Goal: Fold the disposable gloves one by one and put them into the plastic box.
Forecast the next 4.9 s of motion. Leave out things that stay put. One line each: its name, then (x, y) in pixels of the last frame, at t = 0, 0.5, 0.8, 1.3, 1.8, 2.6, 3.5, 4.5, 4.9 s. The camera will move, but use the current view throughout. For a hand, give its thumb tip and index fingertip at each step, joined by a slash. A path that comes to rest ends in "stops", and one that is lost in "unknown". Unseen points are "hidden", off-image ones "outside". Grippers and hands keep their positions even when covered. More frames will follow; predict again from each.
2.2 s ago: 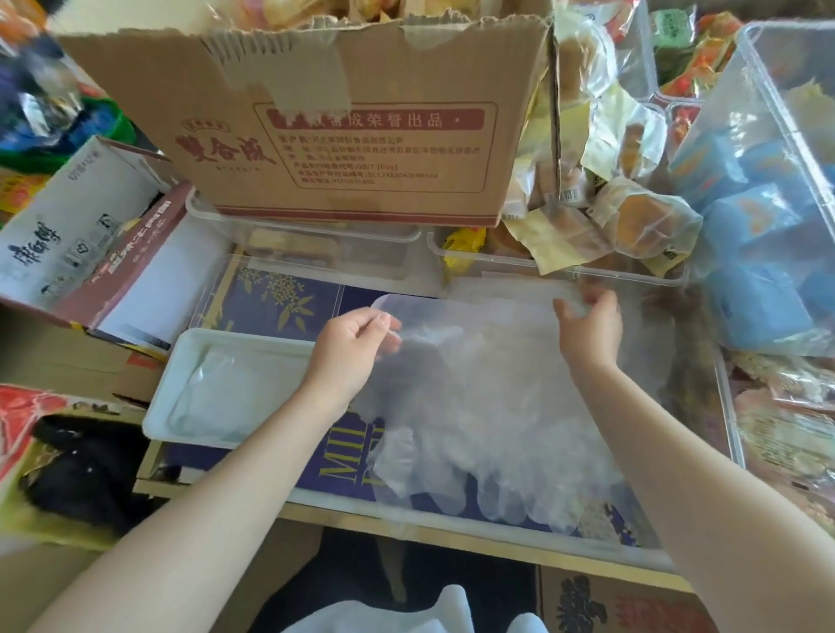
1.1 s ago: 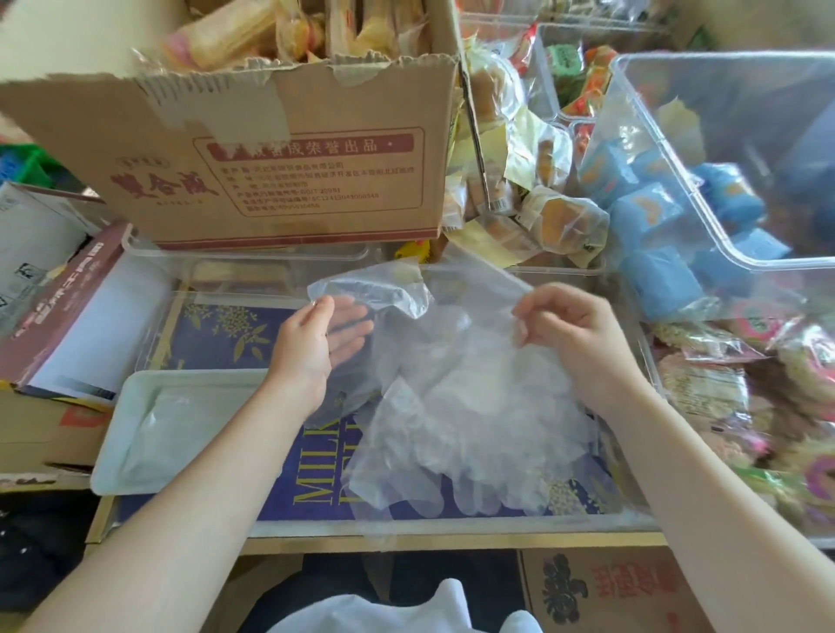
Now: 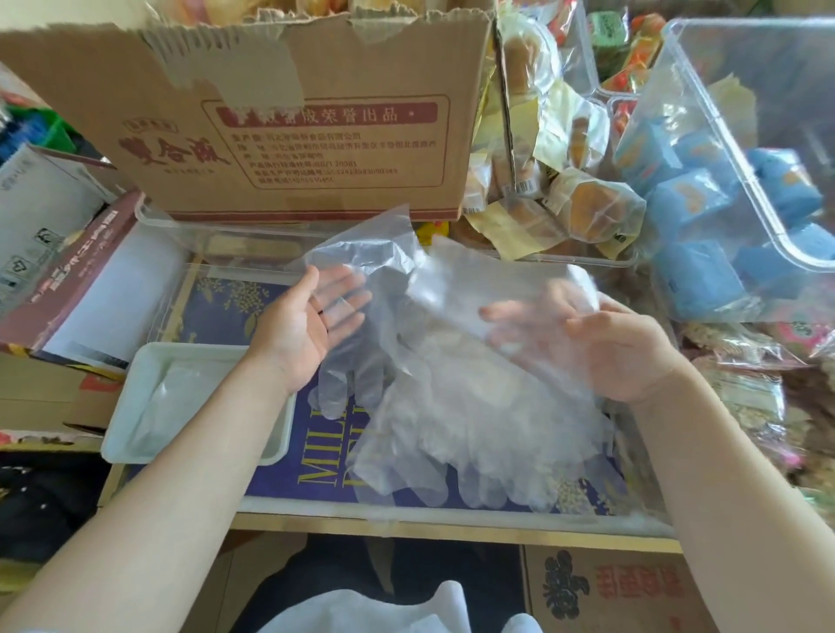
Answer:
clear disposable plastic glove bunch: (363, 300) (406, 325) (391, 283) (447, 295) (423, 356) (382, 368) (359, 374) (305, 317) (320, 361)
clear disposable plastic glove: (502, 313) (466, 326) (531, 311) hidden hidden hidden hidden hidden hidden
clear disposable plastic glove: hidden hidden hidden hidden hidden hidden (486, 372) (427, 355) (367, 432)
left hand: (315, 269)/(352, 272) (396, 275)/(435, 293) (333, 251)/(373, 248) (412, 288)/(452, 290) (394, 326)/(419, 330) (333, 326)/(351, 338) (335, 314)/(340, 329) (264, 272)/(272, 288) (302, 294)/(302, 309)
right hand: (539, 322)/(553, 317) (508, 272)/(511, 278) (608, 236)/(605, 241) (423, 288)/(433, 307) (465, 306)/(487, 278) (408, 362)/(411, 362) (519, 337)/(520, 341) (464, 311)/(466, 331) (355, 334)/(359, 334)

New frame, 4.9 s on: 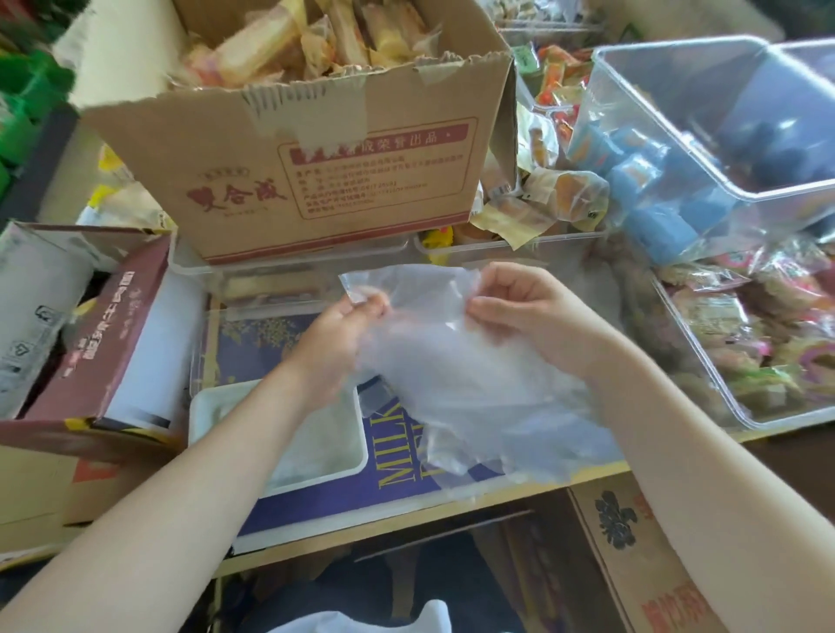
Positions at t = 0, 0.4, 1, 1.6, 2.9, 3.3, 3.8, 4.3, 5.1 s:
clear disposable plastic glove bunch: (424, 346) (416, 380) (441, 359) (411, 336) (441, 355) (453, 350) (457, 354) (510, 314) (459, 328)
left hand: (380, 299)/(390, 308) (379, 330)/(417, 327) (406, 319)/(429, 331) (363, 320)/(380, 316) (400, 349)/(396, 353) (400, 337)/(392, 354) (437, 303)/(442, 314) (531, 274)/(523, 272) (426, 296)/(456, 279)
right hand: (460, 311)/(470, 307) (477, 304)/(479, 316) (494, 301)/(500, 313) (495, 371)/(502, 373) (485, 308)/(489, 321) (502, 297)/(521, 319) (505, 294)/(510, 310) (503, 282)/(505, 289) (498, 286)/(489, 281)

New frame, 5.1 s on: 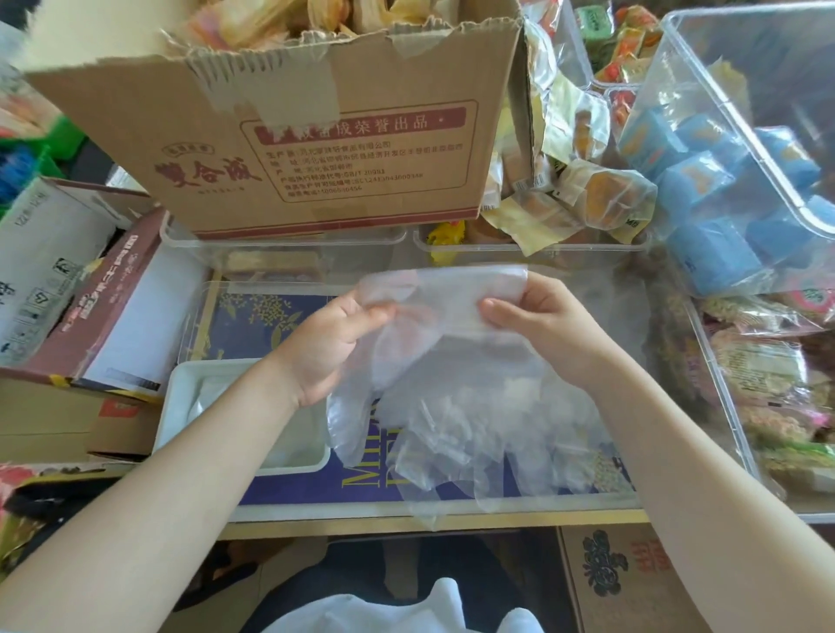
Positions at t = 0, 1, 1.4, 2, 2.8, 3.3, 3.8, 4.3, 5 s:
clear disposable plastic glove bunch: (424, 346) (395, 399) (378, 360) (388, 338) (392, 354) (380, 323) (383, 335) (386, 325) (409, 307)
clear disposable plastic glove: hidden (510, 375) (514, 351) (414, 347) (409, 385) (474, 324) (510, 342) (518, 370) (588, 338)
left hand: (394, 304)/(426, 291) (373, 333)/(382, 331) (342, 298)/(355, 293) (384, 282)/(403, 279) (379, 280)/(405, 262) (355, 267)/(370, 261) (351, 269)/(368, 265) (356, 277)/(372, 267) (376, 263)/(399, 255)
right hand: (478, 304)/(469, 296) (524, 341)/(528, 350) (558, 299)/(558, 307) (431, 306)/(416, 329) (385, 310)/(397, 333) (500, 293)/(484, 290) (565, 289)/(525, 301) (564, 336)/(575, 340) (586, 257)/(594, 278)

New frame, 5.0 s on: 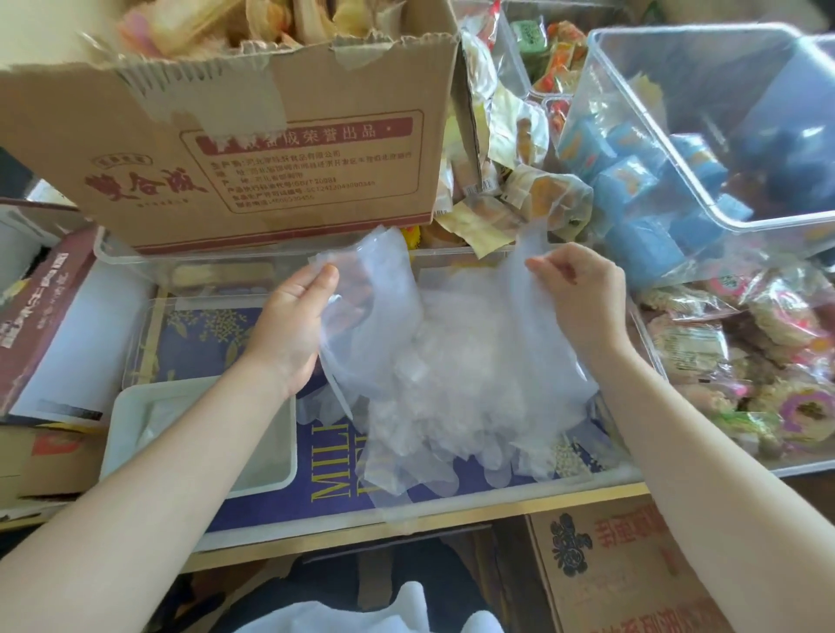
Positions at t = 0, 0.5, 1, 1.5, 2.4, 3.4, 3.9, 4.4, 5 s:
clear disposable plastic glove bunch: (369, 313) (337, 334) (340, 308) (333, 310) (382, 364) (434, 320) (445, 334) (449, 342) (457, 351)
clear disposable plastic glove: (541, 333) (450, 376) (520, 272) (451, 303) (412, 357) hidden hidden hidden hidden
left hand: (333, 272)/(356, 262) (309, 288)/(331, 278) (302, 260)/(325, 250) (302, 255)/(322, 243) (355, 273)/(384, 267) (360, 318)/(392, 319) (389, 280)/(424, 334) (412, 348)/(427, 328) (424, 288)/(432, 296)
right hand: (534, 257)/(543, 276) (462, 324)/(441, 360) (555, 237)/(525, 248) (495, 260)/(442, 276) (419, 279)/(438, 293) (491, 259)/(508, 263) (491, 274)/(515, 267) (503, 274)/(520, 272) (508, 277)/(528, 279)

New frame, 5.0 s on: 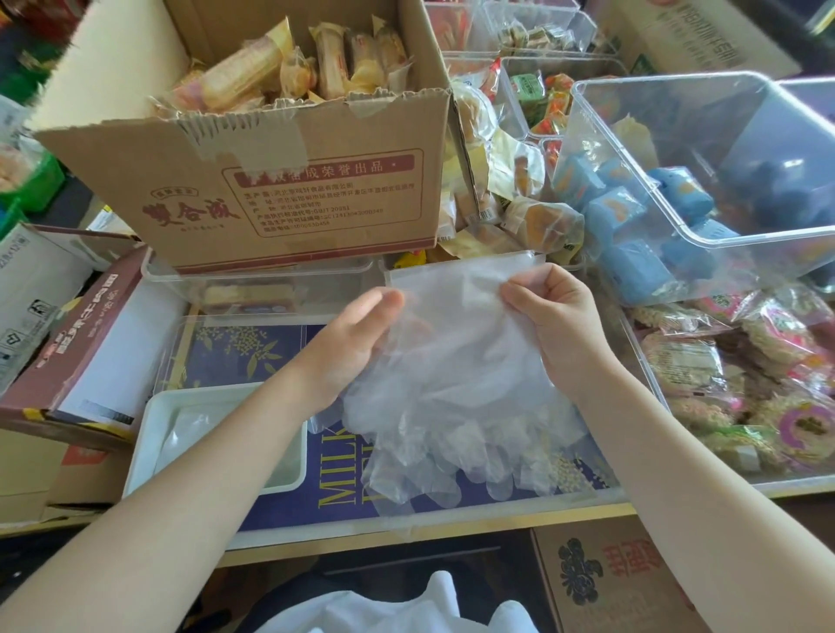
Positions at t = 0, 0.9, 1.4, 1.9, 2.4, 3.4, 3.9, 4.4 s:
clear disposable plastic glove bunch: (450, 352) (406, 357) (345, 397) (303, 393) (324, 389) (436, 341) (484, 351) (497, 351)
clear disposable plastic glove: hidden hidden hidden (461, 381) (469, 382) (573, 256) (515, 325) hidden
left hand: (417, 291)/(428, 304) (359, 324)/(356, 340) (290, 327)/(287, 346) (266, 331)/(260, 355) (292, 323)/(285, 352) (384, 284)/(395, 303) (425, 292)/(445, 302) (446, 272)/(459, 300)
right hand: (498, 289)/(514, 289) (424, 329)/(431, 336) (423, 355)/(420, 354) (479, 364)/(516, 356) (498, 369)/(504, 373) (620, 228)/(565, 225) (542, 303)/(570, 280) (566, 309)/(562, 294)

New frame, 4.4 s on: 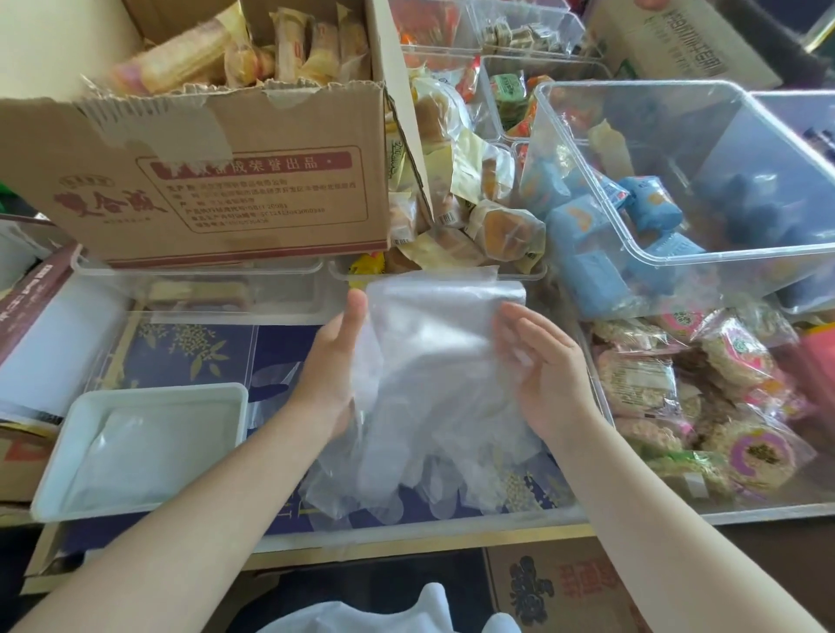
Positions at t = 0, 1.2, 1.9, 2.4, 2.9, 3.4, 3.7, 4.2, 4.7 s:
clear disposable plastic glove bunch: (431, 365) (435, 366) (436, 371) (443, 355) (457, 357) (457, 361) (453, 366) (408, 376) (340, 382)
left hand: (373, 280)/(397, 309) (405, 334)/(399, 313) (383, 325)/(411, 331) (385, 313)/(392, 307) (410, 326)/(416, 352) (416, 312)/(413, 327) (408, 301)/(379, 265) (370, 338)/(370, 329) (312, 349)/(310, 324)
right hand: (509, 323)/(501, 308) (486, 329)/(492, 338) (488, 323)/(500, 334) (491, 310)/(503, 319) (504, 313)/(512, 317) (501, 328)/(525, 340) (495, 322)/(507, 329) (445, 336)/(451, 321) (383, 344)/(369, 364)

